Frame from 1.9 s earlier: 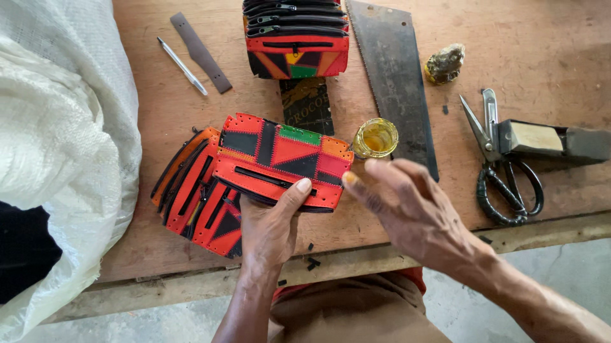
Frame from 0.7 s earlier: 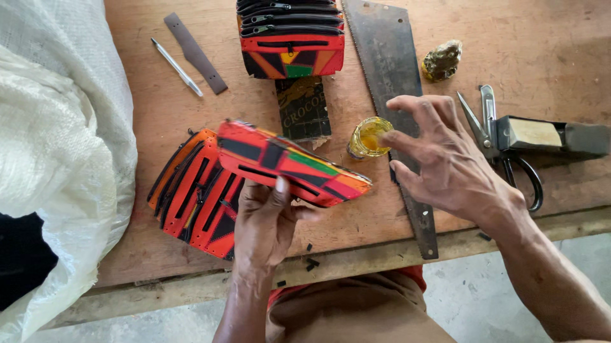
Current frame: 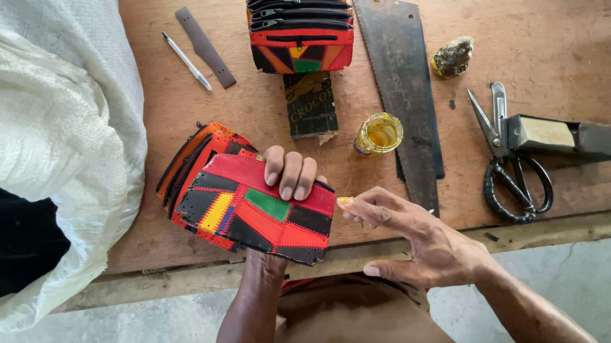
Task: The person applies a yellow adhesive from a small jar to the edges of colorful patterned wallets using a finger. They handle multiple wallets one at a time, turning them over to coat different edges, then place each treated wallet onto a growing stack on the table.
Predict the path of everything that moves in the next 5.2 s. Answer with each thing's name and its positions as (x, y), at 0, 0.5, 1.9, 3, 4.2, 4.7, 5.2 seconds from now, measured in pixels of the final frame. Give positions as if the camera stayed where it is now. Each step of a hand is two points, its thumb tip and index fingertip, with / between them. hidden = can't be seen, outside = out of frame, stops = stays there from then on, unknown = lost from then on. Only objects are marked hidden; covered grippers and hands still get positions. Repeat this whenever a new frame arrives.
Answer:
red patchwork wallet with green and black panels: (258, 207) (255, 209) (248, 193) (287, 112) (310, 58) (313, 53) (302, 56)
left hand: (266, 154)/(270, 184) (268, 165)/(270, 182) (242, 157)/(255, 164) (261, 124)/(243, 106) (280, 29)/(284, 5) (301, 56)/(300, 28) (253, 117)/(250, 101)
right hand: (369, 272)/(343, 203) (366, 262)/(342, 197) (344, 245)/(325, 210) (345, 258)/(325, 230) (362, 249)/(339, 221) (357, 248)/(334, 220) (363, 242)/(342, 213)

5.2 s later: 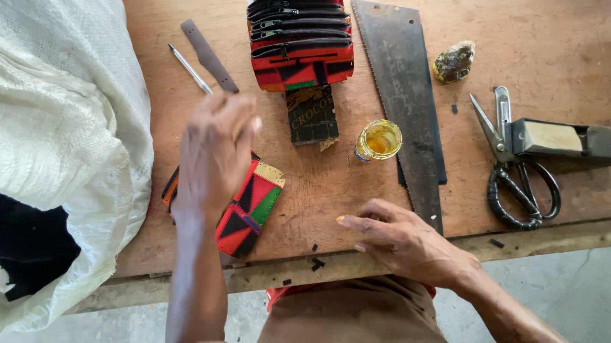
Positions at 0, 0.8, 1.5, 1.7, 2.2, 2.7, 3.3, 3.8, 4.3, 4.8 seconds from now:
red patchwork wallet with cream corner and purple stripe: (244, 202) (256, 232) (286, 206) (306, 205) (316, 206) (323, 200) (312, 196) (311, 192) (324, 187) (325, 186)
left hand: (252, 127)/(249, 111) (210, 216)/(261, 169) (296, 207)/(289, 173) (308, 204)/(308, 166) (314, 209)/(318, 165) (314, 211)/(320, 162) (317, 198)/(304, 155) (312, 197)/(308, 154) (318, 196)/(317, 147) (318, 192)/(316, 146)
right hand: (363, 250)/(341, 221) (390, 185)/(378, 150) (423, 168)/(427, 124) (418, 215)/(431, 152) (354, 251)/(343, 183) (354, 257)/(336, 207) (396, 179)/(375, 144) (409, 180)/(411, 152) (350, 266)/(326, 199) (360, 234)/(332, 203)

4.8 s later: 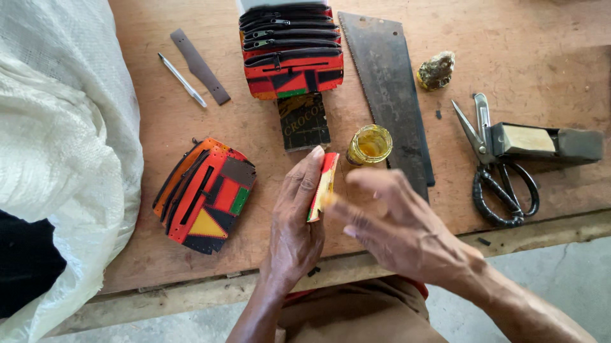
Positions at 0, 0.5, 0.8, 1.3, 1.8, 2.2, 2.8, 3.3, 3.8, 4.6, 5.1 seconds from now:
red patchwork wallet with cream corner and purple stripe: (323, 188) (323, 189) (307, 196) (296, 191) (297, 190) (297, 189) (291, 187) (290, 184) (289, 181) (302, 217) (301, 235)
left hand: (316, 194)/(315, 148) (317, 199)/(317, 152) (319, 201)/(323, 159) (316, 205)/(332, 165) (313, 209)/(333, 165) (313, 208)/(333, 166) (309, 202)/(327, 162) (311, 197)/(329, 159) (304, 193)/(325, 152) (311, 213)/(299, 199) (330, 231)/(330, 215)
right hand: (358, 233)/(333, 203) (355, 228)/(334, 204) (366, 217)/(351, 178) (374, 209)/(356, 174) (381, 198)/(354, 178) (388, 197)/(358, 180) (372, 229)/(347, 212) (376, 213)/(351, 190) (376, 222)/(344, 198) (389, 177)/(390, 147) (376, 263)/(348, 195)

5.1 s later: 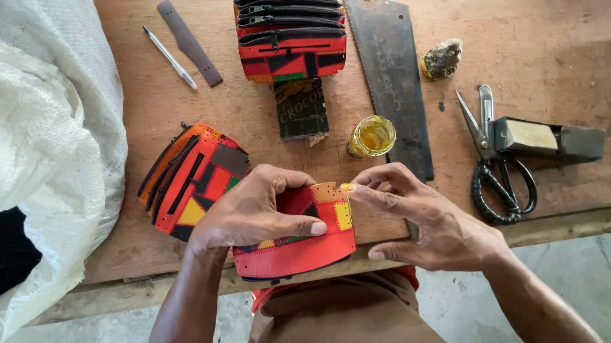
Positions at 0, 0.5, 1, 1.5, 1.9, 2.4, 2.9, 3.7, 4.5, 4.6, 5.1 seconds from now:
red patchwork wallet with cream corner and purple stripe: (294, 232) (294, 234) (292, 223) (289, 220) (289, 221) (291, 222) (292, 219) (286, 212) (301, 221) (301, 222) (324, 188)
left hand: (326, 228)/(326, 209) (325, 232)/(330, 213) (319, 217)/(321, 203) (317, 209)/(314, 201) (318, 211)/(314, 204) (323, 216)/(321, 206) (323, 210)/(322, 202) (313, 201)/(318, 187) (329, 220)/(312, 203) (328, 221)/(316, 202) (325, 198)/(326, 178)
right hand: (373, 261)/(346, 189) (387, 267)/(364, 211) (372, 251)/(348, 208) (394, 192)/(387, 151) (379, 179)/(367, 145) (386, 242)/(370, 174) (370, 255)/(345, 190) (383, 241)/(345, 219) (365, 246)/(352, 185) (363, 247)/(348, 191) (364, 240)/(367, 174)

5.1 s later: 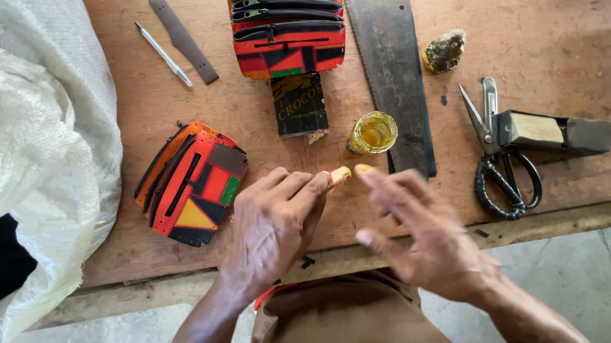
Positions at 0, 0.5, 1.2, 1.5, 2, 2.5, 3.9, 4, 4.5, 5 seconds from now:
red patchwork wallet with cream corner and purple stripe: (323, 186) (321, 176) (322, 203) (316, 218) (313, 225) (311, 223) (320, 222) (318, 217) (320, 227) (311, 202)
left hand: (324, 196)/(325, 175) (318, 196)/(316, 168) (332, 219)/(295, 183) (318, 218)/(304, 188) (305, 227)/(302, 204) (309, 212)/(308, 178) (318, 211)/(326, 187) (317, 208)/(324, 186) (320, 213)/(325, 181) (309, 209)/(313, 176)
right hand: (365, 238)/(368, 170) (342, 277)/(343, 176) (346, 209)/(373, 148) (381, 212)/(398, 137) (409, 149)/(377, 133) (408, 178)/(412, 148) (368, 236)/(351, 205) (367, 230)/(352, 200) (352, 232)/(355, 176) (399, 198)/(400, 165)

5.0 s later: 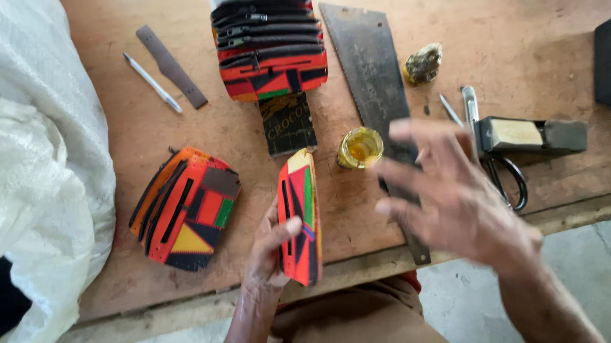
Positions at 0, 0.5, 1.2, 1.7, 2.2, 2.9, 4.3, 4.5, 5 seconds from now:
red patchwork wallet with cream corner and purple stripe: (300, 217) (298, 214) (306, 199) (310, 198) (300, 183) (305, 194) (305, 213) (308, 214) (305, 207)
left hand: (298, 225)/(300, 191) (298, 237)/(301, 196) (309, 226)/(310, 187) (314, 222)/(309, 177) (308, 209)/(298, 168) (311, 219)/(305, 176) (303, 228)/(307, 203) (307, 229)/(312, 205) (304, 224)/(310, 201)
right hand: (383, 208)/(381, 176) (389, 168)/(373, 153) (431, 197)/(457, 140) (367, 272)/(338, 189) (355, 250)/(339, 210) (351, 235)/(335, 211) (408, 170)/(408, 139) (406, 232)/(405, 159) (358, 273)/(329, 222)

